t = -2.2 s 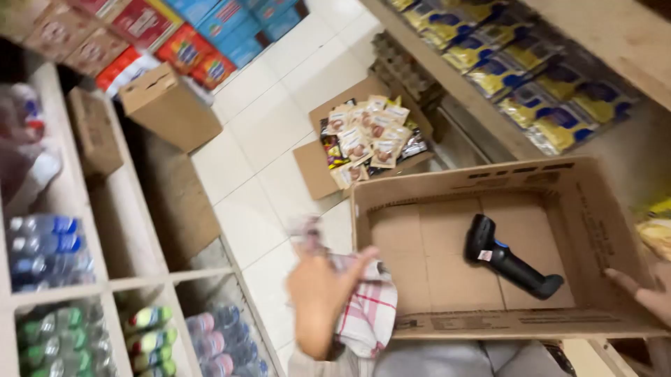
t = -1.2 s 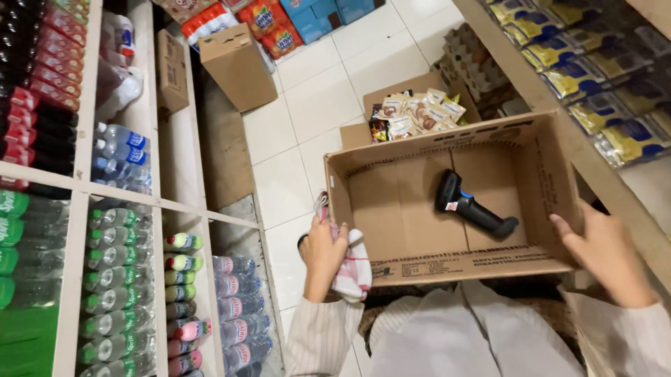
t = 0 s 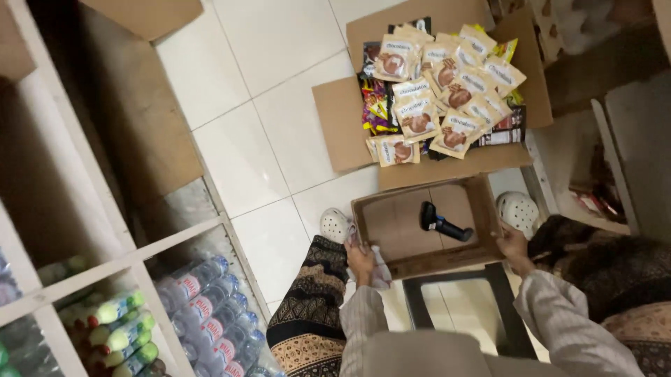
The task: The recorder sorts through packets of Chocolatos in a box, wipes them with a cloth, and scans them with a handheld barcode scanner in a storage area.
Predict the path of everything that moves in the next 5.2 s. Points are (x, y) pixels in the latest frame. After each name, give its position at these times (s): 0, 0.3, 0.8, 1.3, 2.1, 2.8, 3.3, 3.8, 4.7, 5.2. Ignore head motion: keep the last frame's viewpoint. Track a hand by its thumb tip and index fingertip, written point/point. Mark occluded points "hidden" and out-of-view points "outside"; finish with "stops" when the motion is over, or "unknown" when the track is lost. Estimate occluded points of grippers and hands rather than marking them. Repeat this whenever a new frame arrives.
shallow open cardboard box: (425, 225) (431, 203) hidden hidden hidden hidden hidden hidden hidden hidden
red and white checked cloth: (377, 270) (377, 228) (410, 162) (420, 180) outside (617, 322) outside outside hidden outside
bunch of Chocolatos packets: (461, 128) (461, 128) (456, 125) (473, 129) (533, 320) outside outside outside outside outside
left hand: (365, 244)/(358, 233) (370, 219)/(365, 209) (411, 154)/(396, 132) (422, 166)/(417, 156) (523, 339)/(572, 346) outside outside outside outside outside
right hand: (490, 231)/(495, 216) (498, 214)/(503, 201) (457, 124)/(488, 92) (477, 134)/(491, 124) outside/(597, 357) (653, 358)/(599, 331) outside outside unknown

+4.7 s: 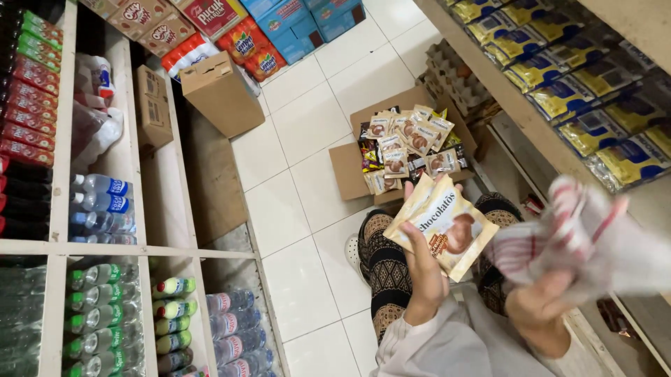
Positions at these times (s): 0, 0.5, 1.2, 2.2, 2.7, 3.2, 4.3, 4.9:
red and white checked cloth: (582, 241) (490, 202) (492, 268) (497, 232) (529, 196) (503, 220) (505, 248) (645, 120)
bunch of Chocolatos packets: (442, 226) (449, 237) (440, 213) (454, 212) (469, 232) (461, 229) (466, 234) (349, 226)
left hand: (404, 222)/(414, 182) (446, 231)/(461, 194) (412, 207)/(402, 181) (447, 224)/(448, 182) (448, 229)/(469, 195) (461, 232)/(481, 199) (448, 232)/(463, 205) (328, 228)/(331, 208)
right hand: (539, 249)/(548, 206) (479, 216)/(494, 176) (478, 223)/(476, 210) (478, 255)/(514, 224) (528, 185)/(523, 189) (489, 232)/(501, 198) (548, 203)/(519, 196) outside

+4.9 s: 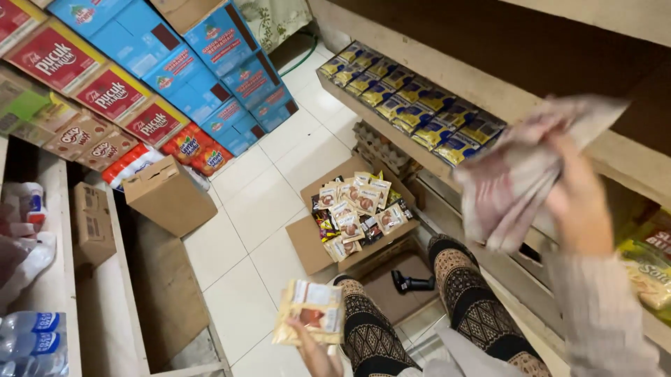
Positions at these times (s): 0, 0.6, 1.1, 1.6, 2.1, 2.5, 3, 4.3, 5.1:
black barcode scanner: (411, 283) (411, 283) (411, 283) (399, 284) (414, 285) (395, 287) (402, 251) (416, 351) (417, 351)
red and white checked cloth: (519, 173) (513, 104) hidden hidden hidden hidden hidden hidden hidden
bunch of Chocolatos packets: (310, 312) (289, 317) (305, 302) (326, 302) (332, 295) (328, 280) (305, 283) (310, 267) (309, 267)
left hand: (288, 320)/(290, 296) (266, 329)/(271, 306) (286, 310)/(291, 296) (309, 303)/(324, 307) (311, 296)/(330, 288) (308, 281)/(325, 273) (299, 282)/(302, 268) (309, 271)/(309, 251) (307, 269)/(305, 251)
right hand: (548, 141)/(546, 123) (529, 93)/(554, 68) (412, 203)/(414, 191) (410, 301)/(415, 287) (414, 281)/(413, 273) (400, 302)/(404, 293) (410, 264)/(414, 263) outside/(415, 374) outside/(415, 376)

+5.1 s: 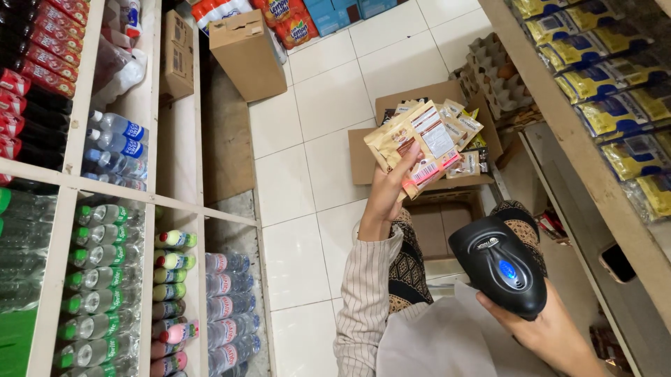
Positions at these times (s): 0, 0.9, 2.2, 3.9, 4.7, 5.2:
black barcode scanner: (500, 267) (501, 268) (431, 222) (436, 243) stops
bunch of Chocolatos packets: (413, 148) (411, 143) (389, 195) (352, 244) (352, 257) (367, 253)
smartphone: (618, 263) (618, 263) hidden hidden hidden (591, 271)
left hand: (413, 148)/(414, 131) (412, 144)/(412, 128) (390, 191)/(389, 192) (352, 236)/(353, 234) (351, 252)/(351, 246) (367, 248)/(369, 242)
right hand: (480, 302)/(483, 287) (484, 303)/(489, 284) (423, 235)/(437, 231) unknown

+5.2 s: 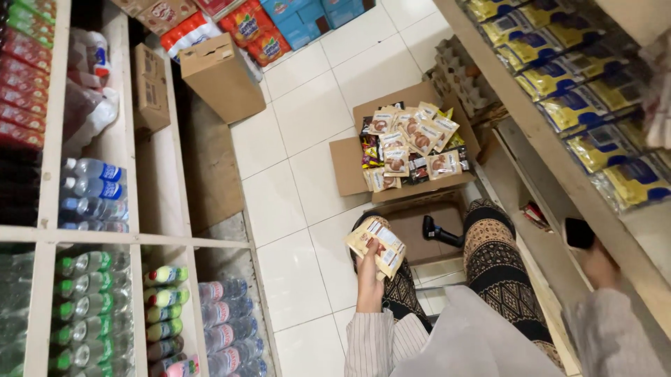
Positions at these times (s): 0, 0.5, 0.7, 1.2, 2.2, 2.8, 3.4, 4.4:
bunch of Chocolatos packets: (376, 246) (491, 241) (493, 225) (506, 232) (487, 266) (538, 272) (465, 248) (421, 220)
Chocolatos packet: hidden hidden (585, 248) (529, 237) (525, 285) (662, 288) outside outside
smartphone: (579, 232) (614, 228) stops
left hand: (376, 242)/(376, 236) (489, 239)/(492, 232) (503, 228)/(506, 214) (497, 223)/(498, 206) (512, 286)/(514, 267) (537, 273)/(537, 252) (505, 256)/(497, 229) (447, 220)/(439, 200)
right hand: (579, 238)/(588, 216) (506, 265)/(509, 249) (576, 262)/(591, 247) (556, 270)/(586, 255) (553, 274)/(546, 269) (585, 277)/(614, 234) outside outside

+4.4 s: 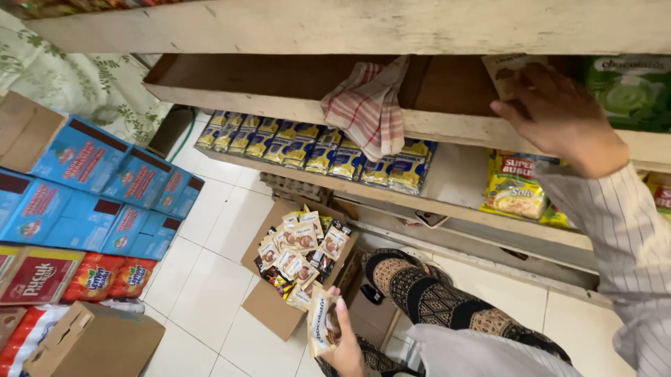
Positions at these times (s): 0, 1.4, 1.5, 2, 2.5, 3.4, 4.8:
red and white checked cloth: (367, 105) (367, 105) (367, 105) (337, 105) (338, 324) (356, 318) (326, 305)
bunch of Chocolatos packets: (324, 319) (343, 300) (345, 293) (333, 312) (321, 306) (338, 328) (371, 316)
left hand: (340, 303)/(324, 293) (356, 286)/(345, 275) (355, 285)/(349, 273) (336, 306)/(334, 289) (360, 308)/(327, 283) (352, 320)/(347, 303) (379, 309)/(363, 290)
right hand: (497, 111)/(507, 84) (508, 74)/(526, 17) (449, 87)/(461, 29) (364, 88)/(366, 78) (403, 300)/(384, 307) (384, 277)/(375, 265) (385, 299)/(368, 267)

